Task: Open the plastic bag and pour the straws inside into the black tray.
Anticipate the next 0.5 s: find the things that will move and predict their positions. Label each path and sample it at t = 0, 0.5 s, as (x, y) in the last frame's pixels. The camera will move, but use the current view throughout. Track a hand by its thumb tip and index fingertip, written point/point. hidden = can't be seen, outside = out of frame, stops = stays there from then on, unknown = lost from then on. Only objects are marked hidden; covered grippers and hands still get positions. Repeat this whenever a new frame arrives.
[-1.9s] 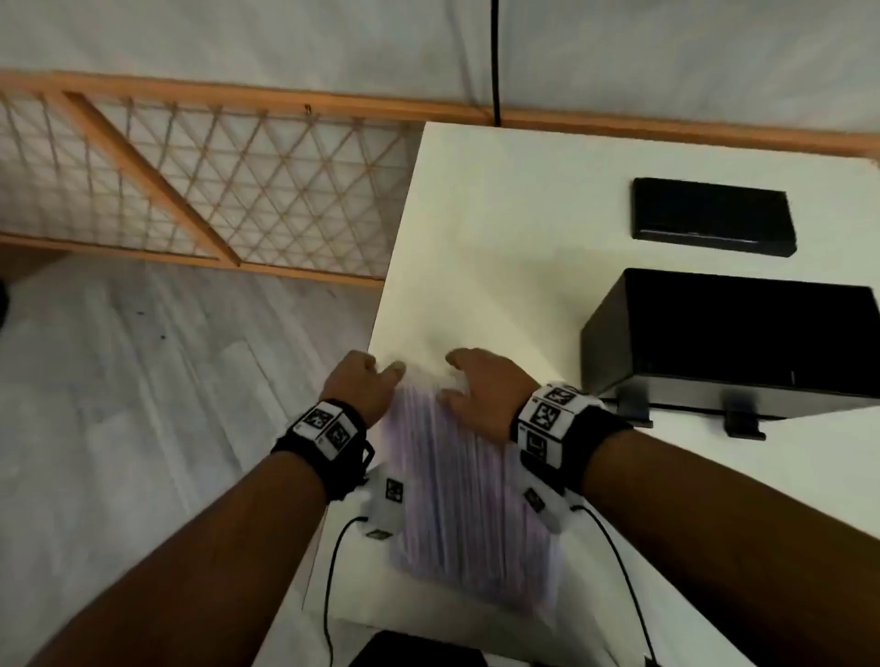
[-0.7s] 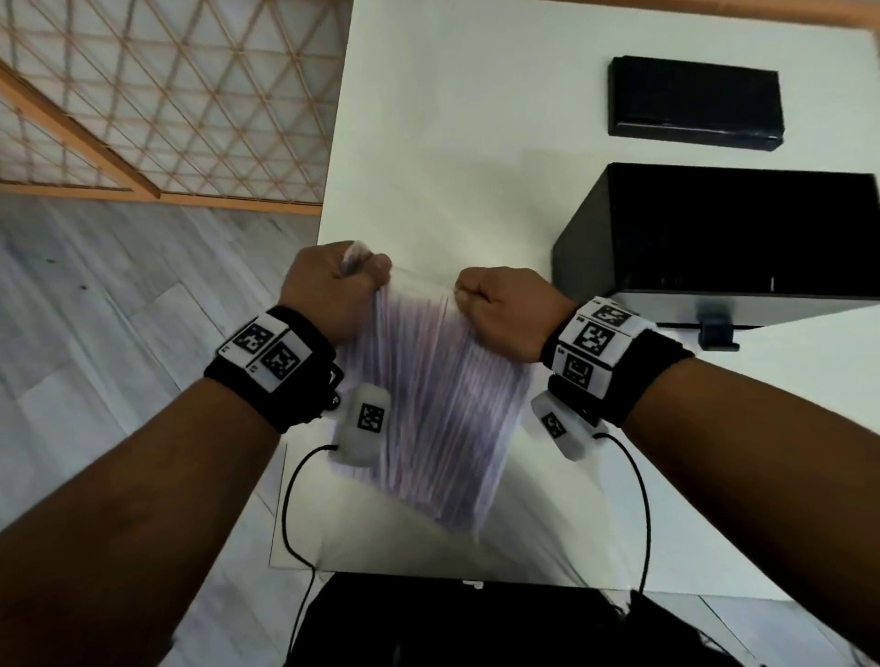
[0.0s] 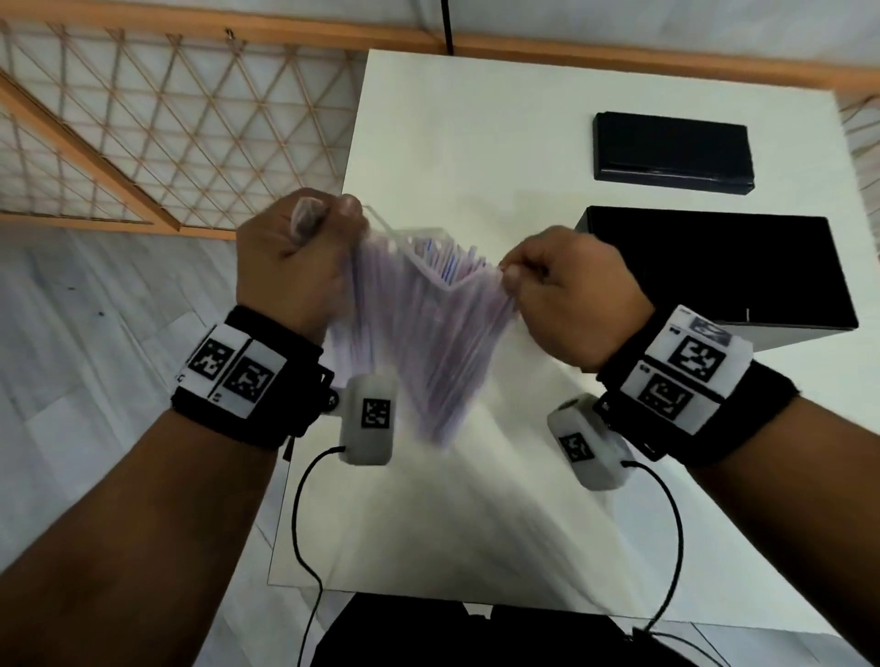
clear plastic bag: (419, 323) (469, 297)
bunch of pink and blue striped straws: (424, 330) (470, 305)
left hand: (355, 209)/(365, 232) (418, 245)/(422, 246)
right hand: (522, 259)/(504, 273) (526, 262)/(538, 272)

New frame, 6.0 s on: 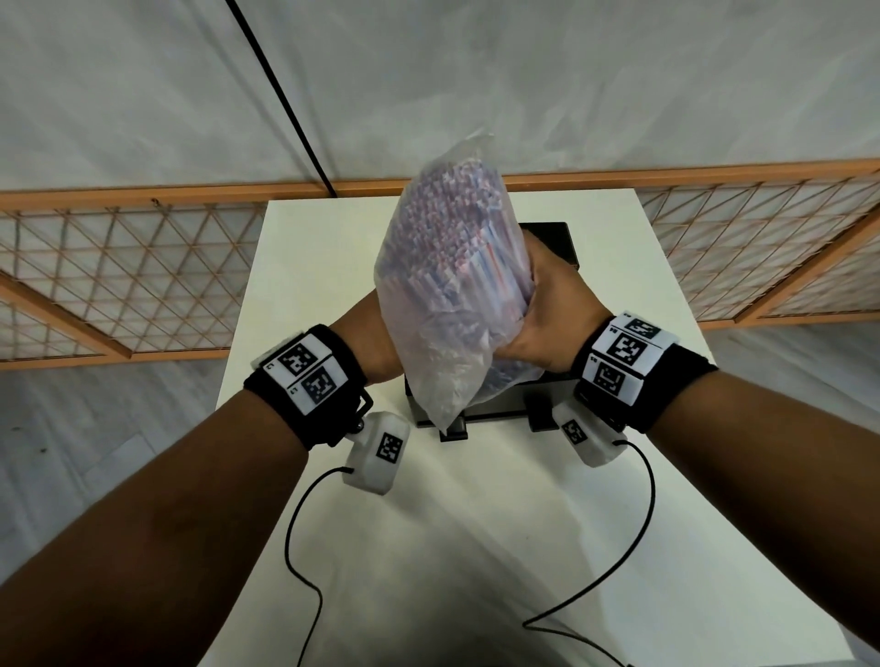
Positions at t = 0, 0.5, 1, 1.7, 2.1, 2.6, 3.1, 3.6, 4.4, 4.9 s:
clear plastic bag: (454, 282) (452, 284) (450, 293) (447, 274) (451, 211) (443, 189) (464, 128) (483, 96) (437, 171) (436, 194)
bunch of pink and blue striped straws: (458, 268) (459, 294) (455, 316) (462, 351) (446, 341) stops
right hand: (460, 348)/(481, 241) (459, 346)/(479, 251) (461, 369)/(472, 263) (455, 286)/(460, 233) (494, 167)/(482, 176) (458, 200)/(463, 180) (498, 118)/(490, 121) (534, 65)/(519, 83) (446, 196)/(462, 70) (435, 199)/(439, 200)

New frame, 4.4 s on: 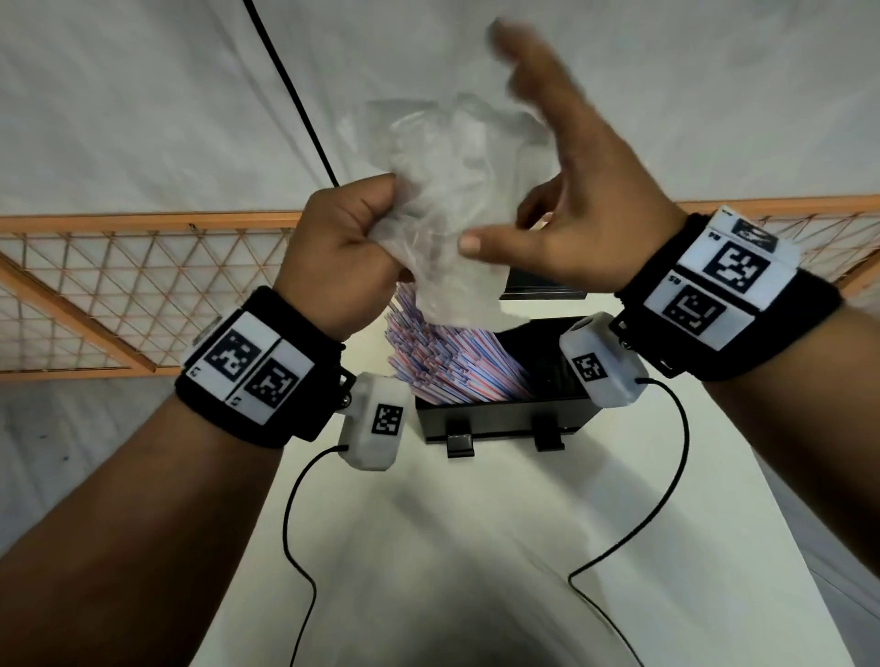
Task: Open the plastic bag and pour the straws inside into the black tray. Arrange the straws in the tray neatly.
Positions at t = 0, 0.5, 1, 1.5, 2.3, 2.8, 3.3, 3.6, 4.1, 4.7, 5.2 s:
clear plastic bag: (447, 206) (452, 226) (481, 202) (330, 276) (379, 334) (357, 329) stops
bunch of pink and blue striped straws: (451, 358) (451, 358) (451, 358) (451, 358) (446, 346) (454, 332) (456, 338) (457, 338) (454, 337) (448, 335) (448, 332)
left hand: (443, 246)/(444, 214) (463, 242)/(463, 220) (468, 287)/(448, 177) (321, 292)/(318, 304) (418, 406)/(397, 380) (441, 361)/(438, 398) (421, 337)/(416, 385) (442, 345)/(433, 394) (449, 351)/(444, 394) (457, 358)/(432, 386) (463, 344)/(453, 381)
right hand: (455, 227)/(471, 123) (445, 229)/(450, 230) (474, 189)/(458, 216) (533, 401)/(534, 389) (495, 412)/(497, 402) (471, 405)/(483, 405) (489, 408)/(521, 394) (482, 397)/(543, 364) (525, 376)/(529, 375) (495, 355)/(515, 334) (483, 374)/(500, 379)

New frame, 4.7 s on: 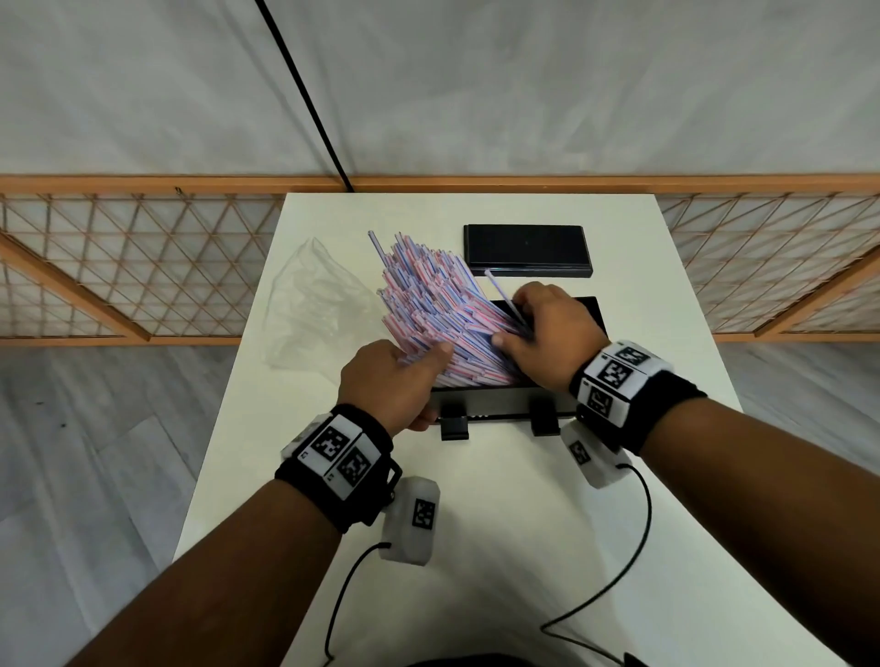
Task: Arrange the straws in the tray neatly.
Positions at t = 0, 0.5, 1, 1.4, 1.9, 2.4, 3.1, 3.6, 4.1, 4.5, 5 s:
bunch of pink and blue striped straws: (443, 315) (444, 312) (446, 302) (455, 318) (448, 329) (449, 327) stops
deep black tray with clips: (510, 363) (510, 363) (510, 363) (516, 362) (512, 379) stops
left hand: (452, 339)/(426, 368) (460, 325)/(448, 363) (446, 317)/(470, 357) (414, 317)/(375, 357) (426, 329)/(416, 394) (452, 355)/(439, 395) (419, 331)/(369, 343) (434, 336)/(433, 385) (422, 340)/(387, 361) (419, 337)/(407, 386) (426, 349)/(431, 379)
right hand: (494, 336)/(515, 314) (480, 356)/(498, 362) (470, 358)/(482, 335) (497, 409)/(538, 399) (507, 417)/(516, 415) (483, 421)/(501, 417) (458, 409)/(481, 411) (453, 413)/(463, 405) (470, 418)/(484, 388) (470, 411)/(494, 396) (456, 408)/(474, 400)

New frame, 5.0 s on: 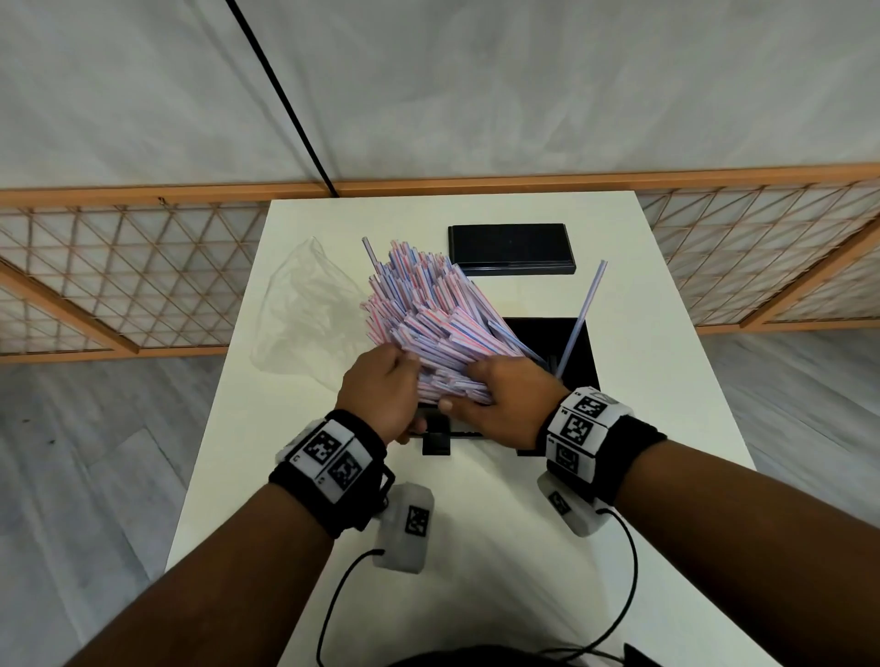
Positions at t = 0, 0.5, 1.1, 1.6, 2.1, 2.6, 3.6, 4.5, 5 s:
left hand: (411, 348)/(416, 377) (396, 340)/(367, 361) (391, 313)/(391, 340) (383, 306)/(393, 333) (425, 323)/(396, 331) (442, 344)/(395, 342) (425, 334)/(397, 337) (419, 304)/(417, 327) (401, 305)/(397, 347)
right hand: (441, 404)/(460, 397) (473, 412)/(498, 392) (459, 429)/(487, 415) (445, 423)/(468, 409) (429, 421)/(457, 413) (442, 417)/(447, 388) (493, 313)/(504, 301) (450, 367)/(482, 335) (466, 352)/(515, 338)

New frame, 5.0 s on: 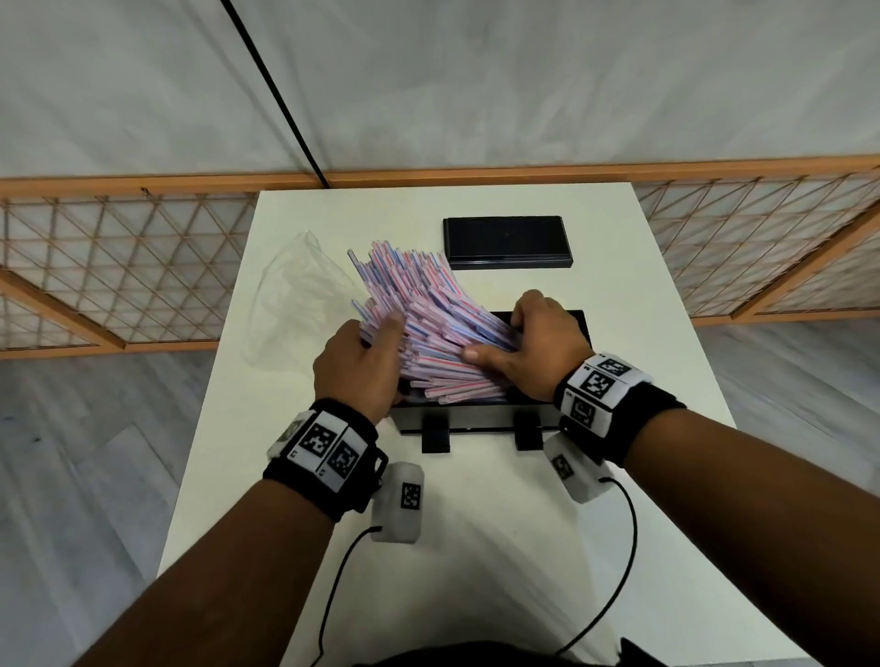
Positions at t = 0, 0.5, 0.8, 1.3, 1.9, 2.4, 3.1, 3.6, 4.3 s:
left hand: (398, 303)/(394, 345) (368, 341)/(380, 368) (375, 318)/(380, 368) (377, 308)/(390, 336) (405, 315)/(385, 340) (404, 333)/(359, 333) (408, 329)/(395, 342) (402, 329)/(387, 344) (430, 334)/(392, 333)
right hand: (465, 350)/(515, 335) (461, 402)/(493, 377) (451, 400)/(474, 378) (430, 395)/(457, 391) (419, 413)/(451, 399) (448, 406)/(477, 362) (444, 419)/(477, 408) (433, 420)/(443, 393) (449, 419)/(474, 389)

